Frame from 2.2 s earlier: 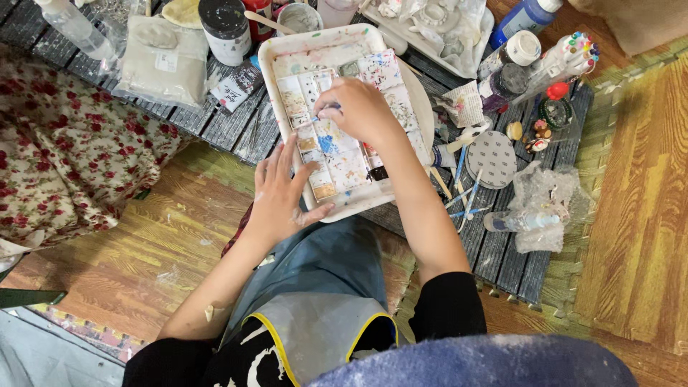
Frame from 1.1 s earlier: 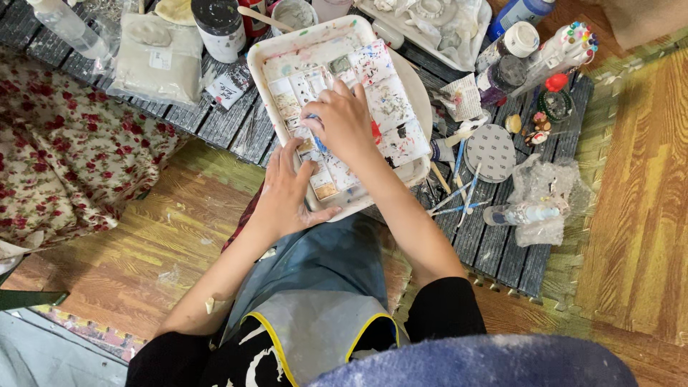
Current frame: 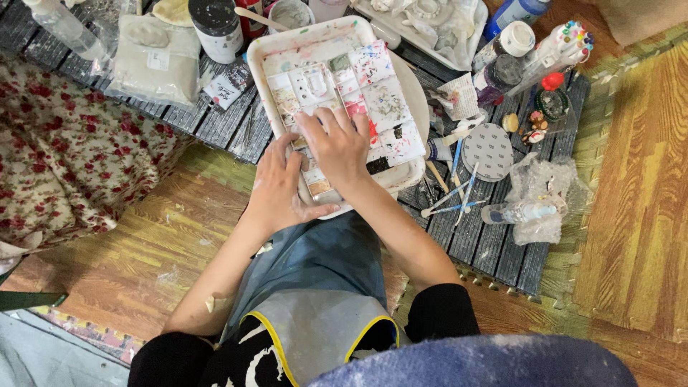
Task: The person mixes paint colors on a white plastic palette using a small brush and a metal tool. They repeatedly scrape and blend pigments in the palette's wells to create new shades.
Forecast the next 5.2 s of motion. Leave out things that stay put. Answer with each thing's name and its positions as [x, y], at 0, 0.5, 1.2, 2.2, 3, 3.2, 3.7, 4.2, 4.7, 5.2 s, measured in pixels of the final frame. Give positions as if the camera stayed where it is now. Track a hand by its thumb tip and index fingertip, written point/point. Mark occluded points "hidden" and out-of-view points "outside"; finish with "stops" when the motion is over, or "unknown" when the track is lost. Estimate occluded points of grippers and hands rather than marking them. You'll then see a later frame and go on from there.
small blue brush: [328, 127] [329, 115] [331, 111] [321, 105] [322, 105] [334, 96] [320, 105] [325, 105] [345, 93] [396, 185]
left hand: [335, 208]/[302, 157] [337, 211]/[305, 161] [340, 211]/[308, 162] [338, 206]/[308, 162] [335, 203]/[306, 156] [333, 204]/[305, 160] [334, 203]/[306, 162] [335, 204]/[308, 156] [334, 204]/[306, 163] [257, 146]/[238, 129]
right hand: [305, 128]/[302, 117] [303, 125]/[302, 118] [298, 123]/[301, 118] [300, 122]/[297, 116] [286, 113]/[287, 100] [300, 100]/[295, 92] [295, 122]/[298, 115] [295, 120]/[287, 102] [306, 99]/[312, 95] [366, 191]/[369, 185]

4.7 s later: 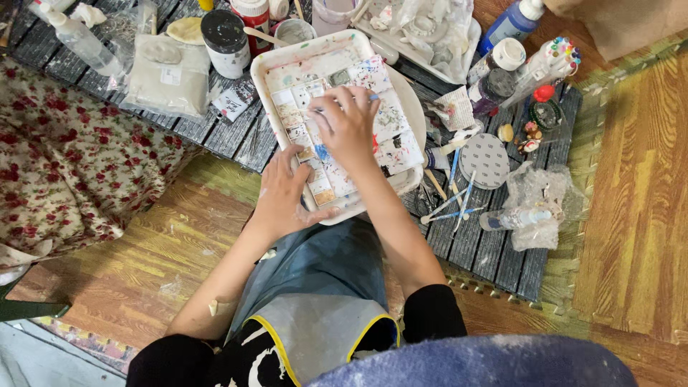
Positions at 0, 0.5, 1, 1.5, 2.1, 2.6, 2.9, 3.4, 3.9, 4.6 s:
white folding paint palette: [347, 129] [352, 130] [352, 130] [352, 130] [352, 130] [352, 130] [359, 125] stops
small blue brush: [346, 105] [396, 193] [401, 201] [403, 173] stops
thin metal tool: [348, 129] [348, 129] [348, 129] [348, 129] [331, 144] [322, 149] [328, 145] [336, 144] [342, 140] [352, 127]
left hand: [336, 213]/[308, 174] [261, 158]/[242, 142] [239, 154]/[235, 146] [298, 186]/[294, 175] [315, 191]/[296, 168] [316, 190]/[296, 171] [321, 192]/[300, 157] [326, 193]/[303, 156] [314, 173]/[308, 156] [235, 156]/[217, 160]
right hand: [308, 112]/[314, 108] [367, 201]/[370, 195] [381, 213]/[380, 205] [318, 176]/[314, 170] [315, 160]/[321, 148] [311, 158]/[313, 146] [317, 154]/[321, 144] [326, 143]/[330, 138] [327, 150]/[335, 144] [343, 131]/[347, 124]

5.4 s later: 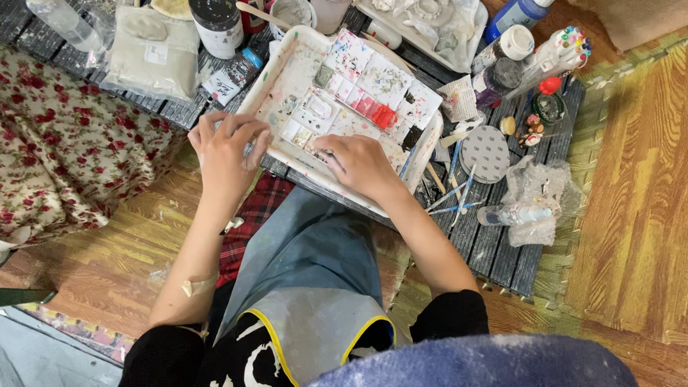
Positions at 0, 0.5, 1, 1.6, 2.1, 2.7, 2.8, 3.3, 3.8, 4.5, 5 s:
white paint-stained plastic tray: [338, 120] [339, 120] [333, 119] [335, 119] [344, 124] [348, 128] stops
thin metal tool: [325, 154] [370, 129] [365, 158] [404, 158] [387, 145] [344, 141] [341, 142] [349, 136] [342, 138] [360, 129] [364, 127]
left hand: [269, 133]/[264, 129] [273, 144]/[266, 140] [327, 174]/[330, 163] [264, 128]/[255, 113] [319, 182]/[315, 161] [323, 192]/[321, 173] [323, 192]/[321, 173] [323, 193]/[321, 174] [308, 151]/[306, 140] [314, 146]/[310, 133] [319, 142]/[311, 129]
right hand: [324, 155]/[322, 145] [353, 133]/[362, 127] [358, 159]/[368, 153] [393, 156]/[403, 150] [385, 147]/[390, 141] [336, 143]/[340, 136] [334, 142]/[337, 136] [341, 134]/[343, 131] [339, 139]/[342, 130] [359, 132]/[360, 123] [366, 130]/[366, 121]

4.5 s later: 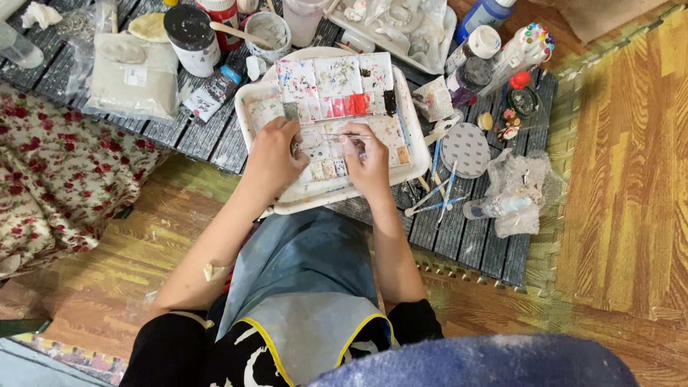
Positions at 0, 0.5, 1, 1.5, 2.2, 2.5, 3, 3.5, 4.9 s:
white paint-stained plastic tray: [332, 137] [332, 137] [332, 137] [332, 137] [332, 137] [332, 137] [334, 135] [339, 130] [313, 127]
thin metal tool: [344, 134] [348, 132] [351, 133] [349, 134] [347, 137] [346, 137] [347, 138] [342, 118] [342, 118]
left hand: [301, 154]/[296, 142] [305, 150]/[296, 138] [297, 141]/[298, 135] [291, 153]/[285, 146] [307, 144]/[304, 145] [301, 143]/[301, 141] [286, 173]/[281, 169] [284, 177]/[280, 170] [249, 171]/[248, 158]
right hand: [344, 138]/[344, 129] [351, 135]/[350, 126] [352, 136]/[352, 125] [350, 137]/[351, 128] [347, 138]/[349, 130] [346, 139]/[346, 130] [347, 142]/[348, 134] [348, 170]/[346, 160] [379, 200]/[399, 137]

